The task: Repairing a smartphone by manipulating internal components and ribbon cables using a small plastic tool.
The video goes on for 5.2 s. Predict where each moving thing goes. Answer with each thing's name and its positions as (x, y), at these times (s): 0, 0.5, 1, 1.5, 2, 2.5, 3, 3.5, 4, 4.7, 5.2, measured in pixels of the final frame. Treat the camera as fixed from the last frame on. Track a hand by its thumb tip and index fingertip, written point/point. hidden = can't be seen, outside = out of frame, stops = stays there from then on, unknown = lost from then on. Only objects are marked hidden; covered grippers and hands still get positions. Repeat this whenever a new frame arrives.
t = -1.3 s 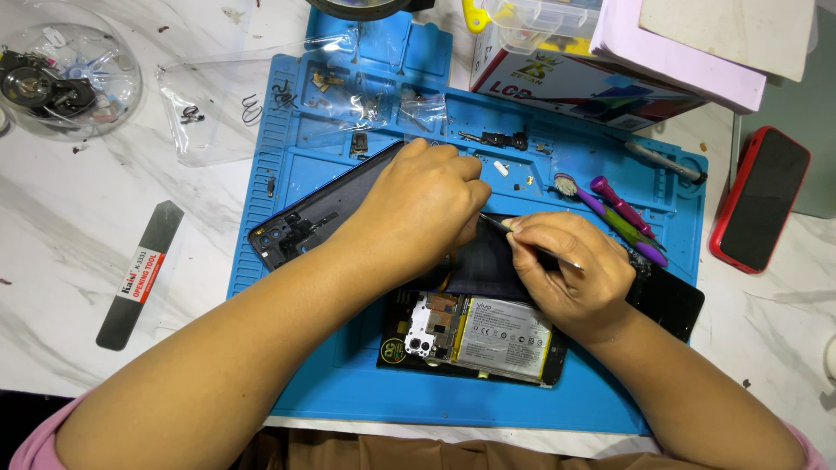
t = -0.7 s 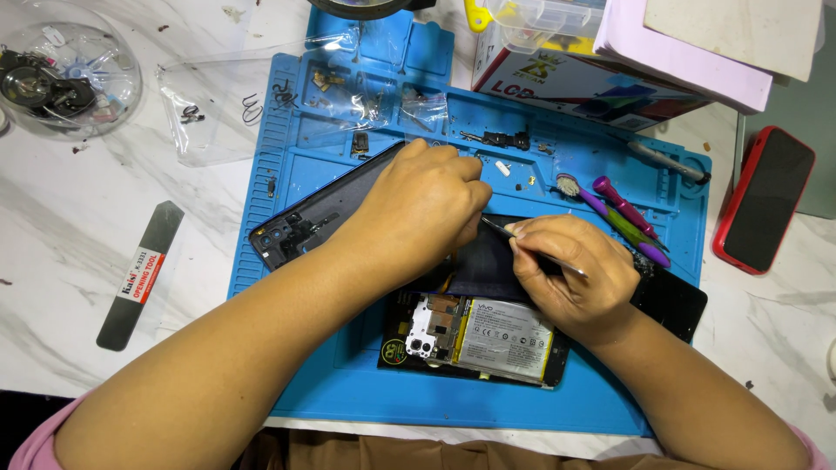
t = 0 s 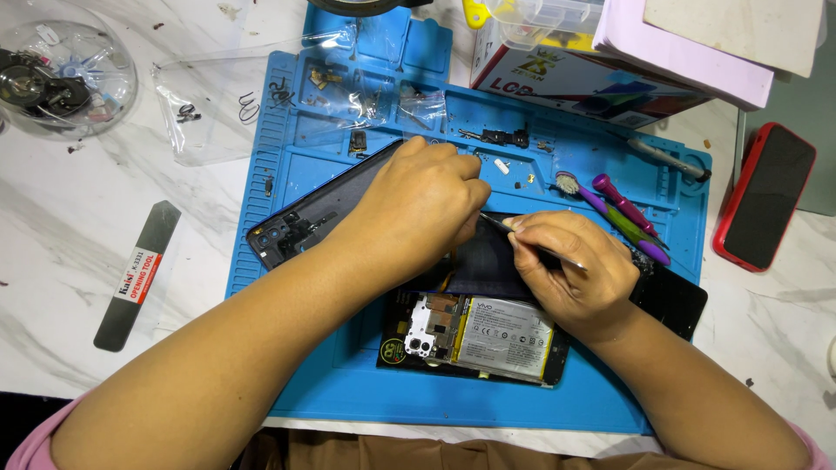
left hand: (471, 208)/(468, 208) (472, 207)/(466, 209) (471, 207)/(466, 210) (470, 211)/(466, 210) (469, 212)/(467, 209) (461, 215)/(465, 213) (456, 210)/(463, 210) (461, 219)/(472, 218) (455, 229)/(464, 218) (465, 218)/(460, 217) (479, 203)/(461, 210)

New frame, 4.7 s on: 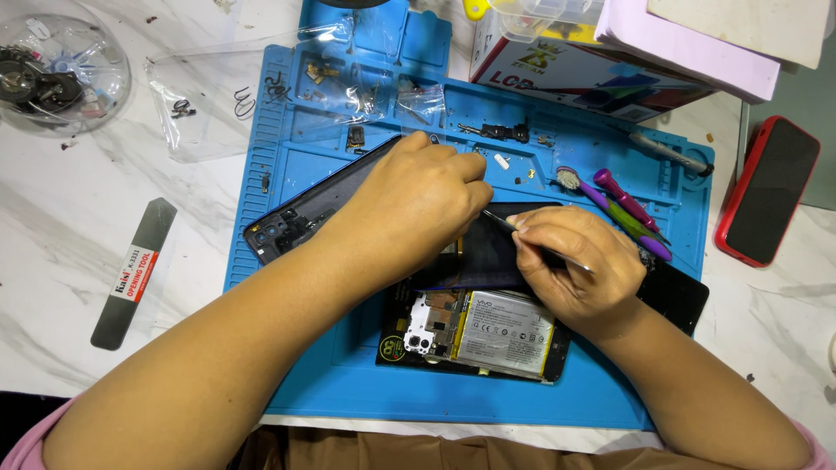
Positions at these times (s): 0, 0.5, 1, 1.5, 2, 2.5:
left hand: (465, 212)/(460, 212) (479, 197)/(461, 204) (469, 208)/(460, 208) (460, 210)/(459, 209) stops

